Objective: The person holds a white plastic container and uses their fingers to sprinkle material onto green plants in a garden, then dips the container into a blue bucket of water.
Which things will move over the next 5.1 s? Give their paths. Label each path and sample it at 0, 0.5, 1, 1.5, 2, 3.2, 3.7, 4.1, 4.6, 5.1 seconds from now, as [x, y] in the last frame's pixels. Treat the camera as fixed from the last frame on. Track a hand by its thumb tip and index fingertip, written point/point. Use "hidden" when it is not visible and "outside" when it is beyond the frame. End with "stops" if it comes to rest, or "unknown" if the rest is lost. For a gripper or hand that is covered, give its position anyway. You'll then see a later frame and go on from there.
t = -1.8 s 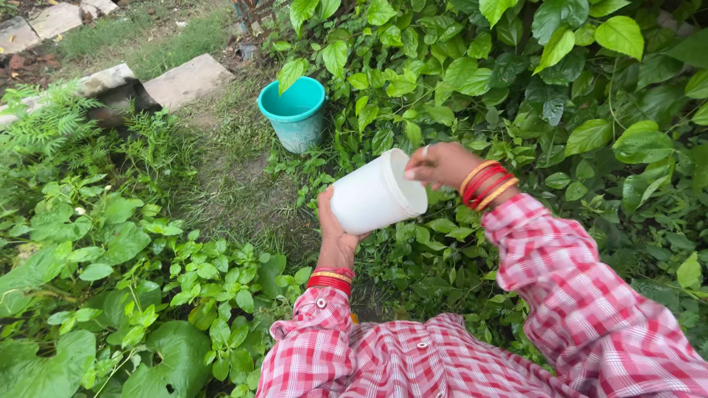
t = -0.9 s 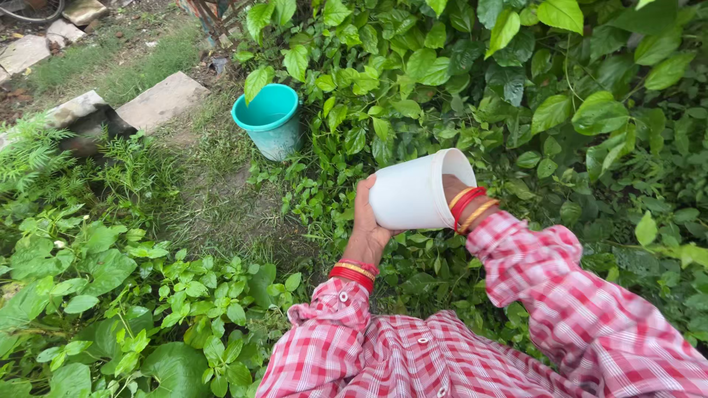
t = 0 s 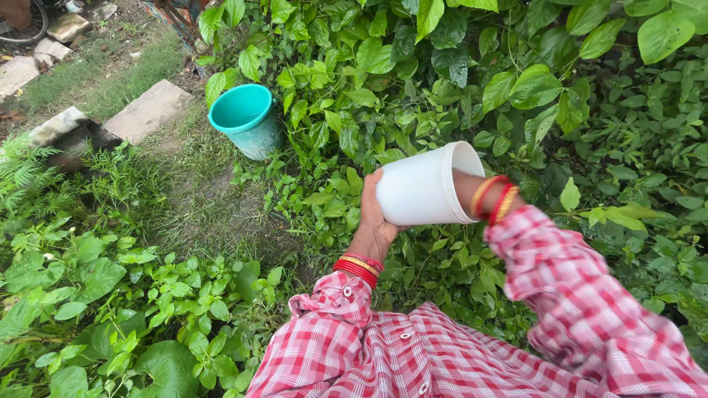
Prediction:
white plastic container: [427, 186] [435, 196] [404, 188] [372, 201] [370, 215] [371, 225] [389, 225] [422, 227] [419, 221] [422, 217]
left hand: [378, 169]/[404, 168] [383, 175]/[407, 175] [351, 181]/[377, 178] [318, 203]/[344, 196] [316, 212]/[341, 205] [321, 220]/[344, 216] [338, 217]/[363, 214] [370, 204]/[393, 204] [370, 200]/[394, 201] [370, 198]/[393, 200]
right hand: [436, 196]/[434, 194] [432, 205]/[428, 205] [442, 170]/[442, 165] [401, 167]/[402, 175] [366, 224]/[368, 226] [382, 215]/[381, 211] [457, 184]/[462, 175] [411, 232]/[411, 231] [438, 222]/[439, 217] [481, 197]/[486, 198]

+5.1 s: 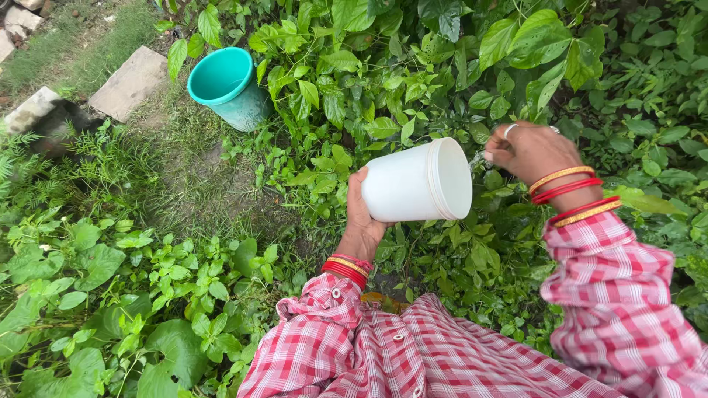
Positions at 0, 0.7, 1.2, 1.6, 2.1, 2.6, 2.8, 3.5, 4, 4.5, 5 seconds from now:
white plastic container: [417, 182] [370, 175] [367, 190] [350, 176] [341, 132] [454, 108] [433, 97] [526, 93] [513, 60] [424, 64] [348, 120]
left hand: [361, 167]/[385, 166] [313, 178]/[340, 166] [310, 191]/[335, 179] [293, 180]/[309, 170] [281, 143]/[311, 134] [396, 83]/[395, 70] [371, 76]/[378, 68] [477, 52]/[470, 38] [454, 26]/[442, 0] [380, 36]/[359, 20] [288, 117]/[299, 114]
right hand: [479, 159]/[485, 159] [433, 139]/[435, 128] [362, 190]/[363, 188] [408, 153]/[400, 145] [433, 129]/[419, 110] [444, 113]/[435, 103] [479, 108]/[469, 91] [502, 104]/[493, 93] [497, 108]/[488, 98] [477, 109]/[473, 92] [413, 113]/[401, 101]

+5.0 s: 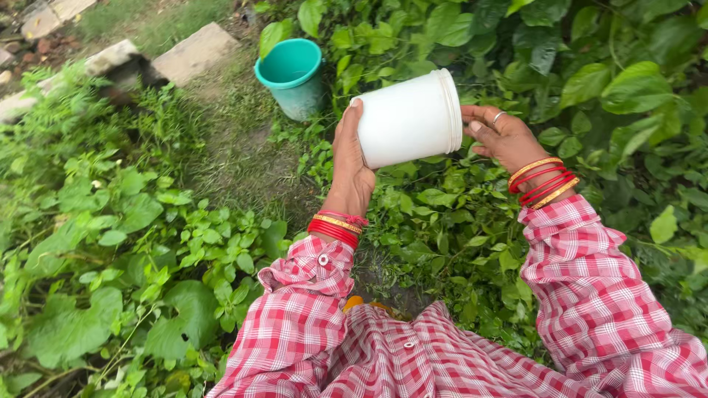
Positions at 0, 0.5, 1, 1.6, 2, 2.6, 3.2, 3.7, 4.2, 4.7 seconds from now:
white plastic container: [408, 119] [333, 158] [303, 156] [298, 133] [297, 119] [290, 110] [323, 86] [356, 104] [369, 129] [373, 151]
left hand: [354, 105]/[361, 105] [278, 150]/[298, 147] [256, 172]/[274, 168] [253, 143]/[270, 141] [250, 130]/[268, 129] [239, 120]/[258, 120] [277, 85]/[293, 91] [313, 92]/[326, 100] [335, 115]/[344, 125] [343, 135]/[353, 147]
right hand: [473, 124]/[462, 112] [373, 129]/[361, 134] [323, 145]/[316, 137] [316, 117]/[311, 110] [318, 108]/[312, 101] [310, 96]/[305, 88] [347, 69]/[348, 71] [381, 93]/[385, 92] [391, 132]/[398, 132] [389, 160]/[402, 159]

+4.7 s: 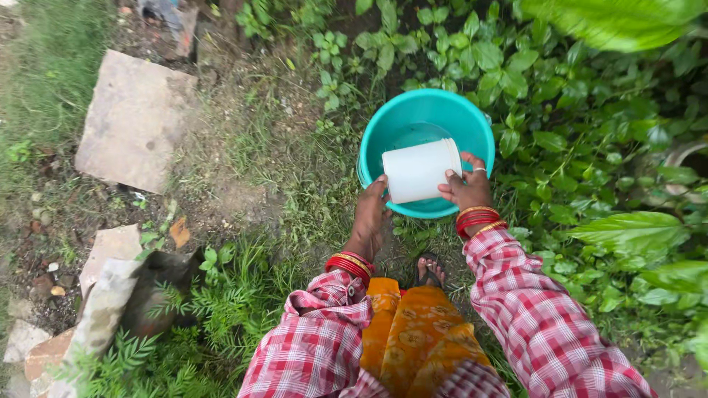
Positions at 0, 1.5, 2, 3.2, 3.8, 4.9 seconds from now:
white plastic container: [423, 171] [407, 181] [414, 171] [428, 206] [434, 210] [126, 361]
left hand: [382, 179]/[390, 177] [379, 174]/[386, 174] [381, 170]/[388, 167] [372, 209]/[391, 202] [340, 208]/[414, 179] [129, 368]/[134, 310]
right hand: [448, 173]/[458, 159] [431, 177]/[441, 172] [425, 178]/[426, 172] [443, 244]/[439, 236] [472, 269]/[469, 257] outside/[90, 387]

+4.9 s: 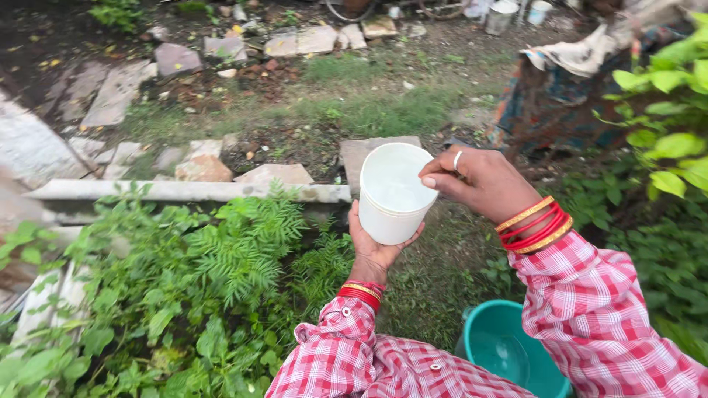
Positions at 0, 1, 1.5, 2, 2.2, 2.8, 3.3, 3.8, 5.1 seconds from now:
white plastic container: [396, 192] [314, 209] [299, 228] [309, 227] [312, 231] [293, 239] [285, 248] [279, 262] [291, 239]
left hand: [353, 201]/[391, 186] [277, 236]/[299, 208] [270, 255]/[288, 225] [279, 255]/[296, 226] [279, 264]/[296, 233] [261, 273]/[277, 241] [250, 288]/[265, 253] [245, 308]/[259, 272] [257, 276]/[271, 247]
right hand: [430, 181]/[428, 174] [339, 120]/[351, 126] [277, 217]/[285, 210] [295, 229]/[296, 225] [290, 213]/[306, 215] [284, 252]/[293, 247] [281, 221]/[289, 219] [265, 183]/[274, 179] [279, 206]/[298, 215]

